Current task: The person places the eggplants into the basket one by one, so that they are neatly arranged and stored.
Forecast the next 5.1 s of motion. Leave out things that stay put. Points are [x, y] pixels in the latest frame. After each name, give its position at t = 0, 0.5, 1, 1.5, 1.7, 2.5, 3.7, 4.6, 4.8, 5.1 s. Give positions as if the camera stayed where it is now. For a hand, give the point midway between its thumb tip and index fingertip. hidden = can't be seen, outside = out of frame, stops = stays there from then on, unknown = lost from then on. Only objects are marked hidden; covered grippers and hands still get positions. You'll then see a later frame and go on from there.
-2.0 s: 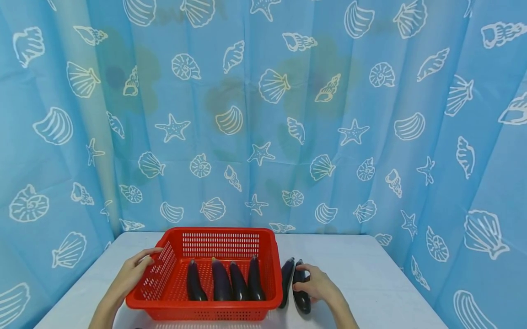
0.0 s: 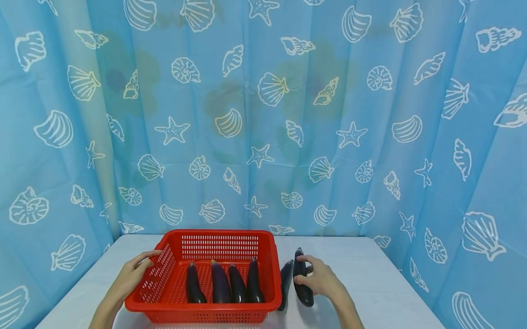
dark purple eggplant: [302, 279] [301, 277] [300, 274] [297, 273] [296, 272] [289, 272] [272, 270] [256, 274] [254, 275] [251, 277]
right hand: [299, 264] [298, 263] [297, 260] [295, 260] [294, 259] [286, 260] [268, 258] [253, 263] [251, 264] [247, 267]

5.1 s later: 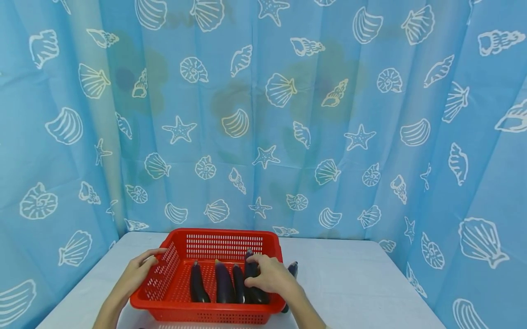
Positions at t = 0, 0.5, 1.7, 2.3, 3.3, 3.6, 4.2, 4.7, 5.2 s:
right hand: [251, 269] [248, 273] [253, 281] [250, 282] [250, 280] [249, 277] [257, 268] [271, 262] [281, 260]

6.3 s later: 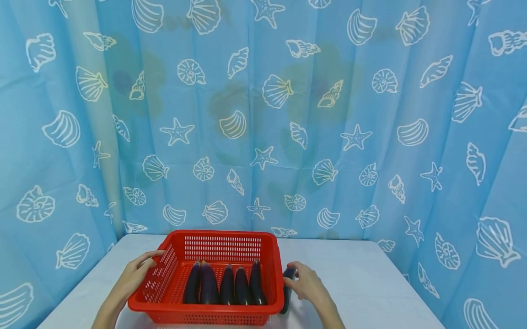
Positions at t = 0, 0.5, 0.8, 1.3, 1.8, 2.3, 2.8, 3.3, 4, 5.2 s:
dark purple eggplant: [287, 286] [287, 286] [287, 287] [291, 291] [296, 292] [298, 292] [300, 288] [299, 281] [293, 274] [280, 272]
right hand: [289, 269] [284, 272] [285, 273] [289, 278] [295, 278] [296, 278] [297, 273] [296, 267] [290, 261] [278, 259]

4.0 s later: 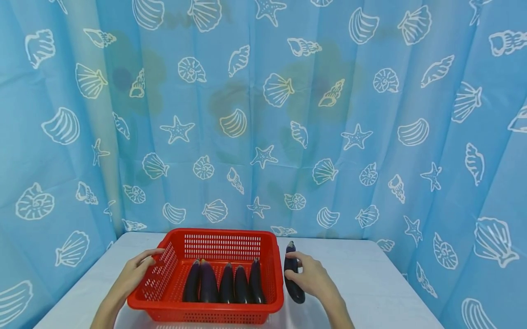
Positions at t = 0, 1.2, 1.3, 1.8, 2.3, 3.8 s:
dark purple eggplant: [292, 273] [280, 271] [275, 272] [259, 278] [256, 283] [255, 283]
right hand: [290, 260] [278, 258] [274, 259] [258, 266] [249, 274] [248, 287]

